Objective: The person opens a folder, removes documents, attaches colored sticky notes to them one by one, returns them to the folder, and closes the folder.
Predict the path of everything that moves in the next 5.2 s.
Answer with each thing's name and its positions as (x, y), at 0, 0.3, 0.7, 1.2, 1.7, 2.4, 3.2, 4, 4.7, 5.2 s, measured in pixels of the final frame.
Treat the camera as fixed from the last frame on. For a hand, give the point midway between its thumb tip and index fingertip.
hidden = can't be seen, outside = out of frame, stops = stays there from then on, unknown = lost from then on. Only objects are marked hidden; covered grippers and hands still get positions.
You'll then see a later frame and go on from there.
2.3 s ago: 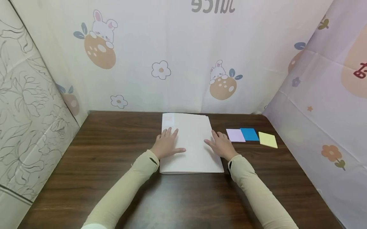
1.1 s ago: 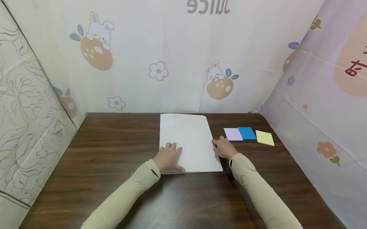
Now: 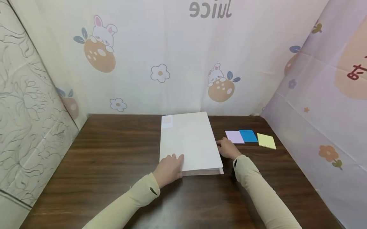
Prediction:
white folder: (188, 142) (187, 139) (178, 136) (158, 141) (156, 141) (159, 144) stops
left hand: (185, 168) (184, 166) (176, 156) (156, 152) (113, 135) (115, 155) (132, 154) (141, 146) (154, 140) (166, 142)

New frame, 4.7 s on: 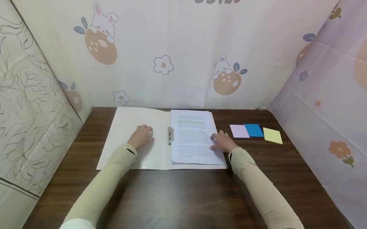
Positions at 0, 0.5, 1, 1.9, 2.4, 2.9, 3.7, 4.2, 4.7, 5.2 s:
left hand: (157, 135) (169, 137) (175, 139) (174, 139) (173, 139) (173, 135) (176, 131) (177, 126) (178, 132) (177, 138)

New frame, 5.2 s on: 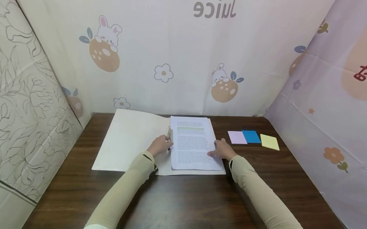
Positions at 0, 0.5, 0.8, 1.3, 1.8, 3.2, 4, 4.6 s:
stack of printed documents: (194, 142) (194, 143) (194, 144) (196, 145) (198, 145) (201, 146) stops
left hand: (176, 143) (177, 149) (178, 149) (178, 151) (181, 151) (183, 150) (157, 138) (123, 134)
right hand: (218, 149) (218, 147) (218, 147) (221, 151) (223, 149) (226, 144) stops

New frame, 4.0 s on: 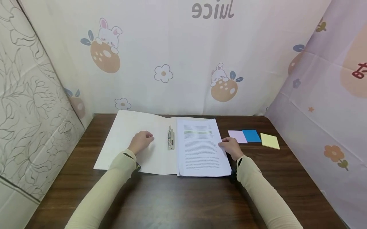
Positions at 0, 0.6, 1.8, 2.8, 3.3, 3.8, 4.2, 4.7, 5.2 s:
white folder: (162, 144) (162, 144) (161, 143) (137, 142) (128, 142) (120, 141) stops
left hand: (157, 137) (124, 134) (113, 134) (89, 117) (78, 116) (72, 112) (68, 112) (75, 114) (104, 114)

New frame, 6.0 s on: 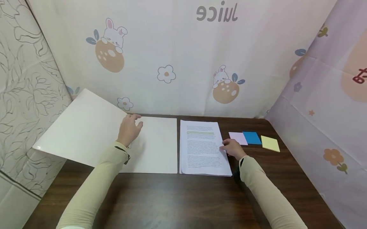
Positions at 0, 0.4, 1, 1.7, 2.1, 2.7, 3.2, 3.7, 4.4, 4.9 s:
left hand: (145, 119) (155, 125) (169, 135) (182, 143) (188, 148) (189, 151) stops
right hand: (227, 146) (225, 148) (224, 150) (223, 150) (223, 150) (224, 148) (233, 143) (241, 141) (244, 143) (246, 143)

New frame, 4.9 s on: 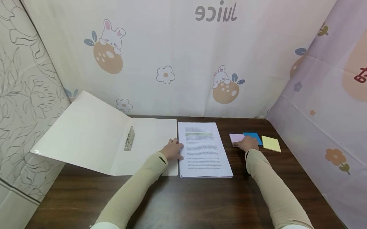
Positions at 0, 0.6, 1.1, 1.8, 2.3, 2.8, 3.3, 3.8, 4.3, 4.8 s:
pale pink sticky note pad: (238, 139) (238, 140) (238, 139) (232, 136) (223, 136) (213, 137) (205, 138) (201, 138) (198, 139) (195, 141)
left hand: (189, 154) (189, 153) (189, 153) (188, 151) (187, 147) (186, 143) (188, 140) (191, 137) stops
right hand: (247, 143) (248, 143) (247, 143) (243, 135) (234, 134) (224, 135) (218, 136) (214, 137) (211, 138) (208, 140)

